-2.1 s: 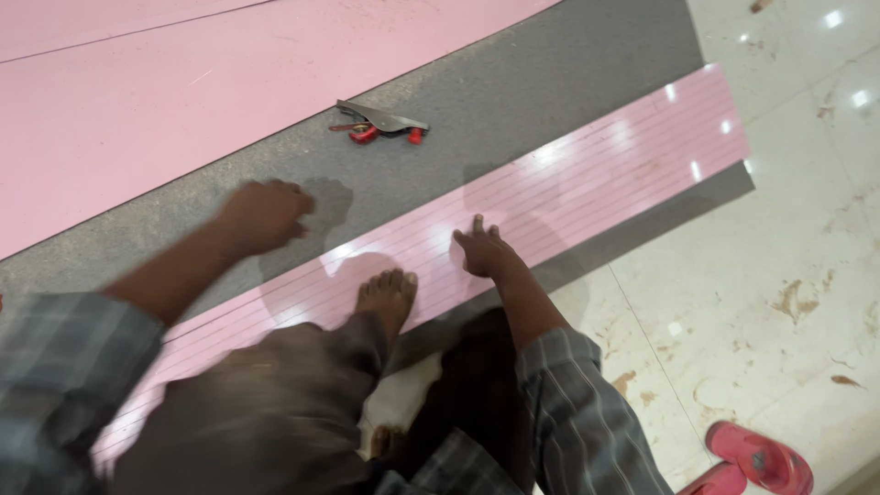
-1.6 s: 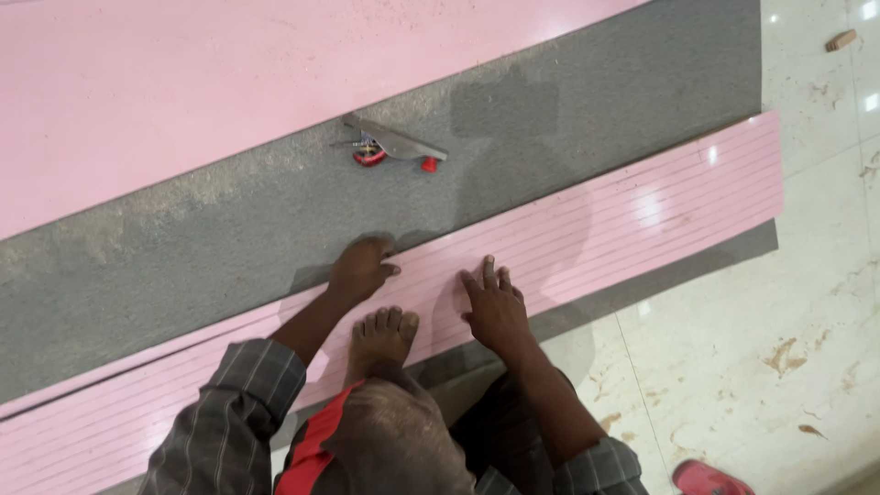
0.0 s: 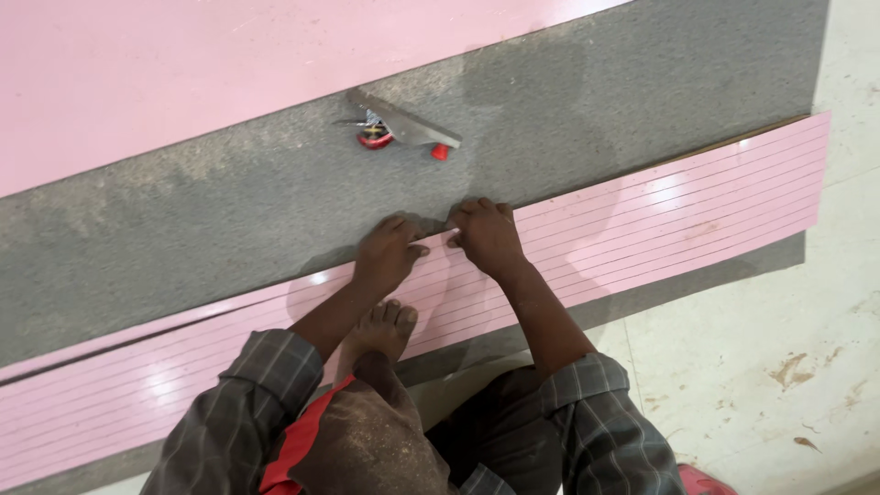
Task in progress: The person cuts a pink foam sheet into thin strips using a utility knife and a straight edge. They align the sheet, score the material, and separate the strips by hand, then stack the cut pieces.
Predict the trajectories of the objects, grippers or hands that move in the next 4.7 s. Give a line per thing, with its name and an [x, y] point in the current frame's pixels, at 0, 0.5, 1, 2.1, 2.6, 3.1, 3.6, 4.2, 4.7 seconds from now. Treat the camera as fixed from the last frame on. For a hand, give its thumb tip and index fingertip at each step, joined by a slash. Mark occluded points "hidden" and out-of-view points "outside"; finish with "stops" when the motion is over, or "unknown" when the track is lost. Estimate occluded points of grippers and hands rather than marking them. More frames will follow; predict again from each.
thin pink strip: [179, 319] [219, 310] [276, 289] [336, 276] [367, 268] [415, 260] [431, 260] hidden hidden
left hand: [425, 254]/[416, 239] [439, 252]/[430, 239] [496, 232]/[488, 215] [552, 215]/[543, 202] [598, 195]/[594, 185] [643, 187]/[638, 173] [648, 186]/[646, 172] [639, 184]/[674, 169] [637, 180]/[670, 171]
right hand: [452, 244]/[452, 227] [455, 243]/[458, 226] [512, 222]/[515, 215] [576, 203]/[577, 188] [613, 189]/[619, 187] [667, 181]/[666, 168] [670, 185]/[688, 151] [642, 258]/[689, 195] [645, 262]/[678, 197]

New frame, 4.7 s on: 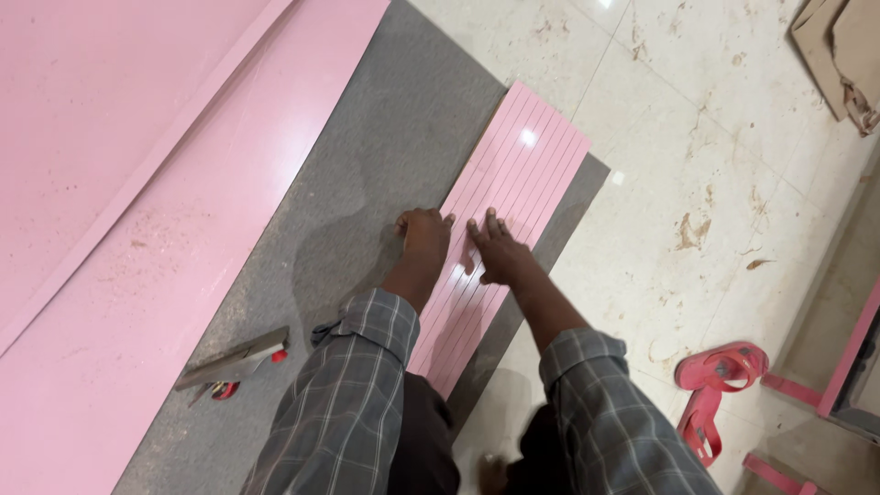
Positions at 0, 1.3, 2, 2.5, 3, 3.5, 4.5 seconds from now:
long pink sheet with scored lines: [474, 247] [424, 350] [425, 353] [426, 337] [420, 338] [419, 339] [411, 341]
left hand: [427, 241]/[448, 210] [515, 306]/[483, 253] [494, 316]/[472, 272] [493, 320]/[469, 271] [482, 310]/[467, 275] [510, 302]/[469, 271] [427, 234]/[410, 221]
right hand: [487, 285]/[470, 220] [529, 111]/[540, 83] [521, 141]/[537, 107] [518, 150]/[539, 107] [522, 148]/[538, 106] [526, 143]/[536, 105] [492, 167]/[475, 139]

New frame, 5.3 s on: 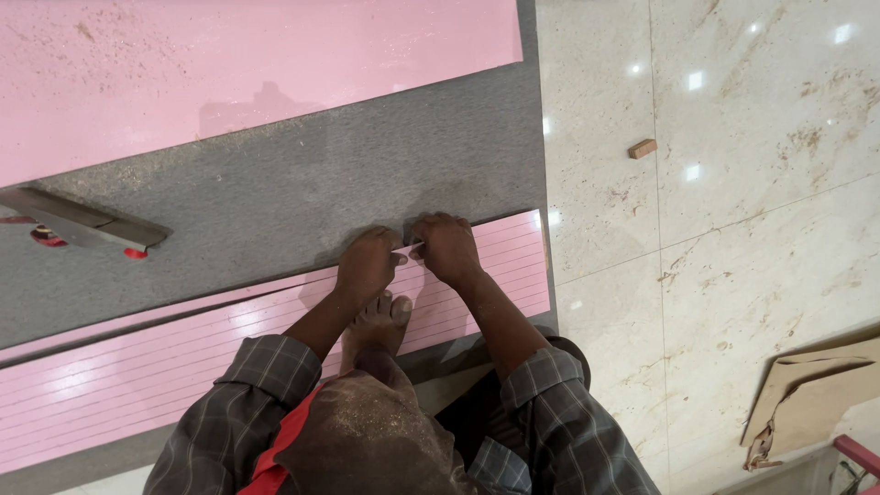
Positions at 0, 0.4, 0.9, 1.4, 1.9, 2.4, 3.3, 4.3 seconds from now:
thin pink strip: [234, 294] [250, 290] [265, 288] [303, 278] [312, 275] [330, 266] [95, 353] [56, 146]
left hand: [403, 260]/[395, 251] [422, 258]/[414, 245] [450, 248]/[440, 237] [494, 238]/[485, 228] [498, 239]/[488, 229] [487, 229]/[483, 213] [105, 286]/[58, 318] [146, 117]/[139, 103]
right hand: [416, 255]/[420, 246] [447, 249]/[445, 235] [461, 241]/[455, 226] [510, 228]/[505, 211] [510, 231]/[512, 218] [590, 222]/[595, 211] [564, 215]/[559, 222] [677, 131]/[661, 131]

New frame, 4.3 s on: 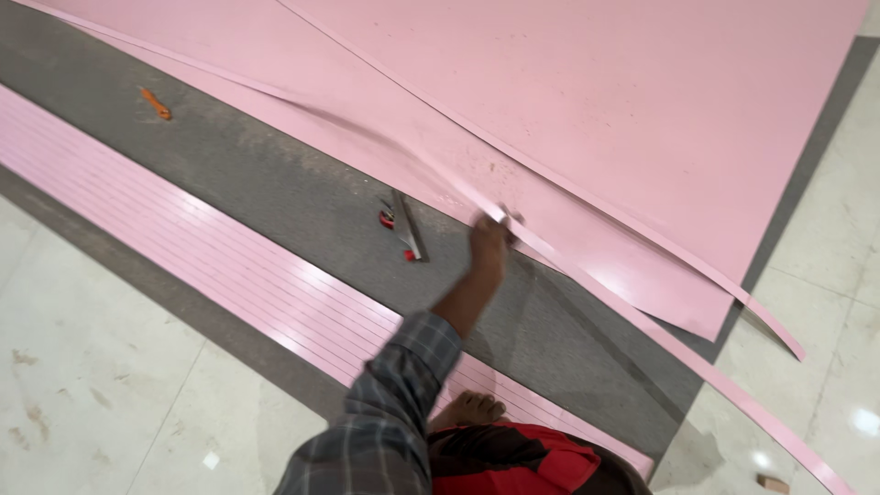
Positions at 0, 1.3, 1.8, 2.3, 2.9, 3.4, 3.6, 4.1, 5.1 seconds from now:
thin pink strip: [474, 198] [517, 183] [573, 197] [611, 214] [663, 156] [660, 142] stops
thin pink strip: [543, 170] [543, 170] [543, 170] [545, 207] [640, 136] [664, 135] stops
left hand: [510, 214]/[509, 207] [538, 209]/[531, 215] [598, 232]/[588, 230] [655, 272]/[651, 255] [705, 190]/[708, 164] [626, 286]/[639, 253] [606, 289]/[629, 258] [607, 287]/[638, 255] [574, 354]/[569, 350]
right hand: [827, 461]/[812, 453] [784, 370]/[780, 361] [604, 397]/[659, 366] [604, 389]/[664, 361] [610, 387]/[665, 359] [628, 383]/[662, 361] [633, 386]/[662, 361] [630, 384]/[666, 359] [616, 384]/[639, 354]

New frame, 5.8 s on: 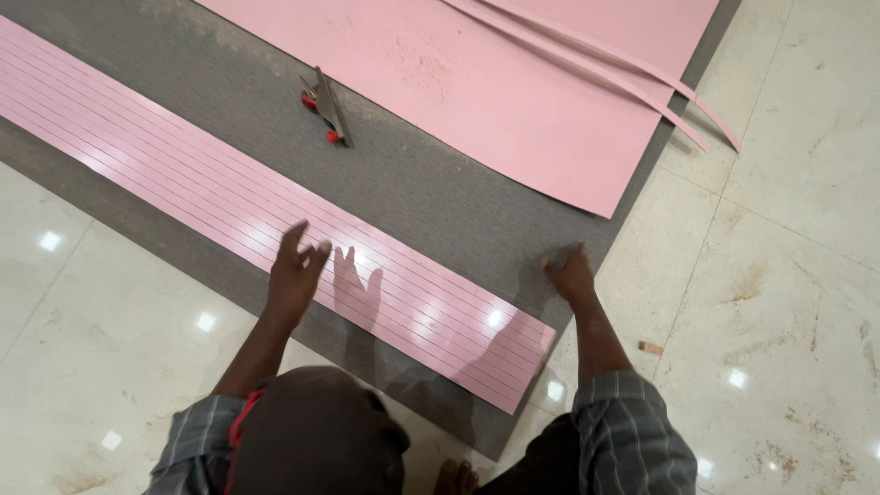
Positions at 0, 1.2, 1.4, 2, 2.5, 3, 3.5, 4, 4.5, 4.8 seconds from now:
metal hand plane with red handles: [327, 107] [327, 107] [327, 107] [327, 107] [327, 107] [327, 107] [318, 112] [473, 250] [500, 274] [500, 274]
left hand: [325, 248]/[303, 229] [455, 147]/[485, 159] [547, 196]/[554, 167] unknown
right hand: [540, 258]/[586, 237] [510, 189]/[494, 191] [552, 236]/[505, 208] [474, 234]/[493, 223] [453, 263]/[468, 244] [409, 194]/[403, 170] [329, 140]/[329, 140] [502, 288]/[489, 280] [566, 345]/[564, 336] [587, 333]/[582, 323]

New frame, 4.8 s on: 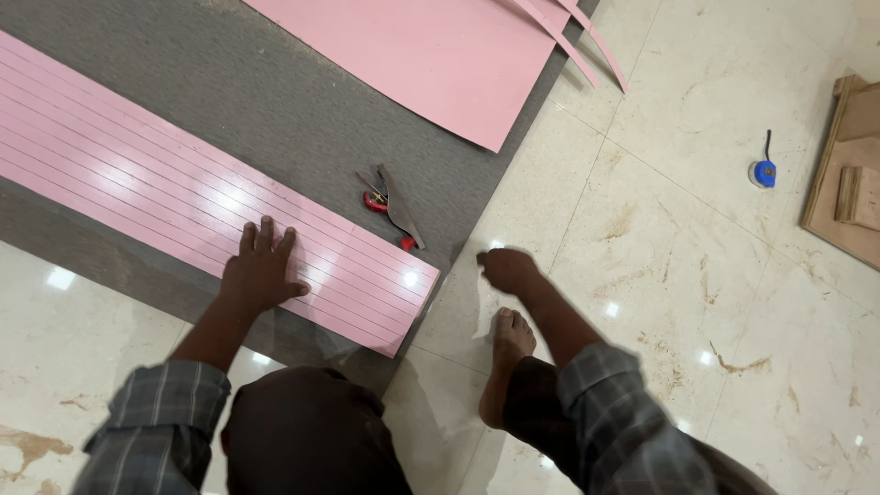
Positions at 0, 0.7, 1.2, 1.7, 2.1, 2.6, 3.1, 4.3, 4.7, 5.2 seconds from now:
metal hand plane with red handles: [395, 208] [395, 208] [393, 215] [397, 218] [431, 215] [426, 252] [425, 254] [409, 252] [433, 263] [423, 261]
long pink sheet with scored lines: [206, 199] [206, 199] [206, 199] [310, 264] [341, 277] [342, 289] [345, 295] [326, 280] [304, 278] [297, 276]
left hand: [306, 291]/[290, 227] [354, 287]/[289, 229] [367, 292]/[297, 314] [387, 304]/[325, 308] [389, 304]/[328, 309] [388, 303]/[327, 312] [394, 293]/[337, 292] [355, 234]/[318, 231] stops
right hand: [484, 271]/[480, 261] [410, 203]/[368, 203] [406, 209]/[368, 203] [400, 211]/[364, 206] [439, 222]/[440, 194] [439, 265]/[449, 244] [422, 247]/[406, 232] [397, 234]/[384, 224] [421, 249]/[410, 239] [418, 247]/[405, 236]

